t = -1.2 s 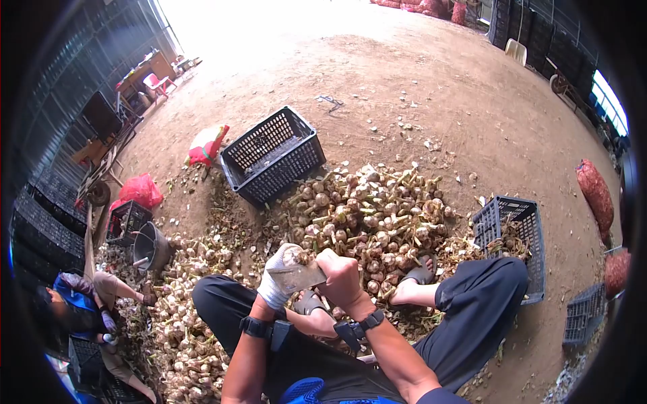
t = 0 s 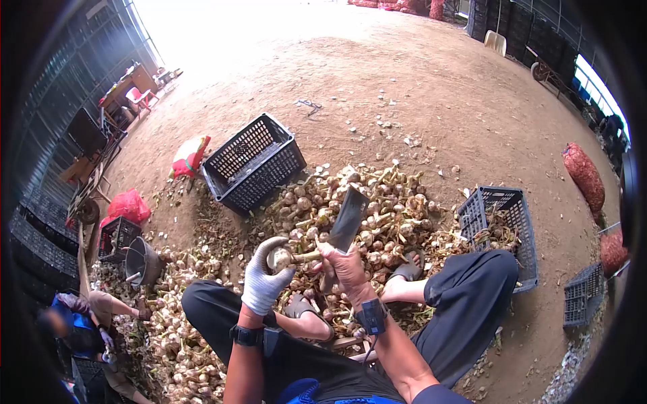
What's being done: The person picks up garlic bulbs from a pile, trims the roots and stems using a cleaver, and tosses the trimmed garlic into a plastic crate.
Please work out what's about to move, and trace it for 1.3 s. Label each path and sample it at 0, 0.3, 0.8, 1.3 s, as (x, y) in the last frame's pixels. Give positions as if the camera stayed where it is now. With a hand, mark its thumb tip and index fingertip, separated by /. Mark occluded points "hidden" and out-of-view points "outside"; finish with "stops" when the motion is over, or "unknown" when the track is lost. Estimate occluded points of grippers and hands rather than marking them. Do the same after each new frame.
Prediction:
metal cleaver: (346, 223) (324, 230) (302, 269) (330, 253)
garlic bulb: (281, 260) (282, 266) (273, 270) (124, 292)
left hand: (290, 265)/(283, 241) (291, 270)/(288, 258) (288, 270)/(284, 263) (121, 315)/(119, 274)
right hand: (321, 247)/(321, 250) (308, 254)/(316, 258) (302, 274)/(308, 268) (327, 257)/(333, 262)

